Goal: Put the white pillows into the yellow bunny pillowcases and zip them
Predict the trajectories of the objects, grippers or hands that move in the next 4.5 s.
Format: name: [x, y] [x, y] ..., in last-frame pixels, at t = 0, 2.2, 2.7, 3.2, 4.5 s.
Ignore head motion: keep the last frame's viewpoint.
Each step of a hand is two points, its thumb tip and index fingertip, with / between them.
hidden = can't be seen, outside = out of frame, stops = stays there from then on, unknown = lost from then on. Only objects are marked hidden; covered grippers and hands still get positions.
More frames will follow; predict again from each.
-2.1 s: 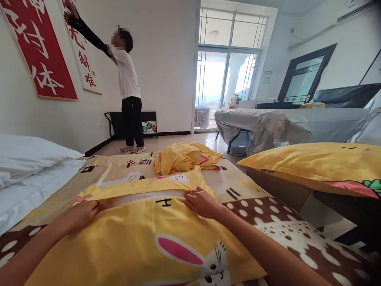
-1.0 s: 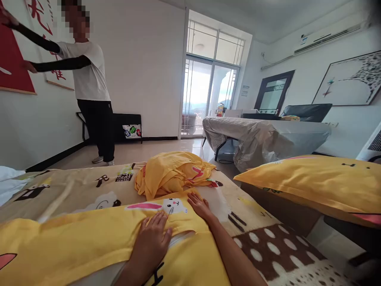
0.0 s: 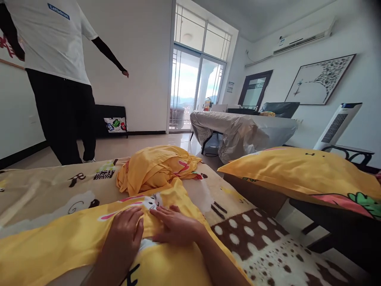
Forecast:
yellow bunny pillowcase: [101, 246] [100, 238] [102, 233] [101, 235] [102, 241]
white pillow: [74, 276] outside [77, 282] outside outside
left hand: [142, 222]/[147, 216] [183, 220]/[189, 203] [178, 221]/[185, 205] [185, 211]/[185, 194] [175, 208]/[171, 194]
right hand: [152, 242]/[149, 213] [183, 201]/[174, 192] [181, 200]/[174, 189] [188, 198]/[177, 184] [186, 198]/[176, 190]

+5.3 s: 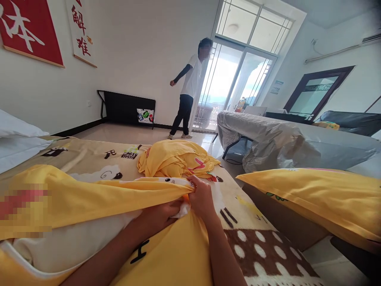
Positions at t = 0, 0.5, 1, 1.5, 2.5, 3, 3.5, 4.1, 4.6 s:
white pillow: [80, 242] [80, 245] [80, 243] [84, 239] [87, 237] [86, 238] [85, 238] [84, 239] [82, 239]
left hand: [185, 218]/[190, 214] [182, 215]/[189, 205] [183, 218]/[192, 202] [176, 213]/[190, 200] [179, 214]/[189, 202] [179, 210]/[185, 197] unknown
right hand: [193, 195]/[183, 183] [191, 193]/[182, 189] [192, 196]/[182, 187] [191, 195]/[183, 190] [191, 195]/[182, 189] [190, 197]/[181, 194] [189, 196]/[181, 194] [186, 198]/[176, 192] [189, 194]/[181, 191]

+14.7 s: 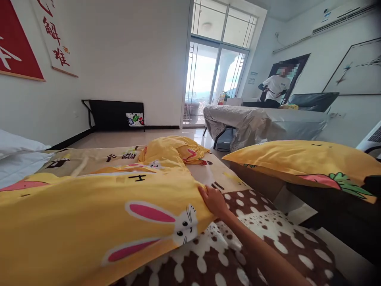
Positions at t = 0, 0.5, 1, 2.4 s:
yellow bunny pillowcase: [107, 218] [126, 228] [129, 218] [139, 208]
white pillow: hidden [91, 200] [99, 200] [94, 209]
right hand: [197, 190]/[199, 195] [212, 193]/[212, 194] [172, 177]/[172, 172] [193, 221]/[193, 207]

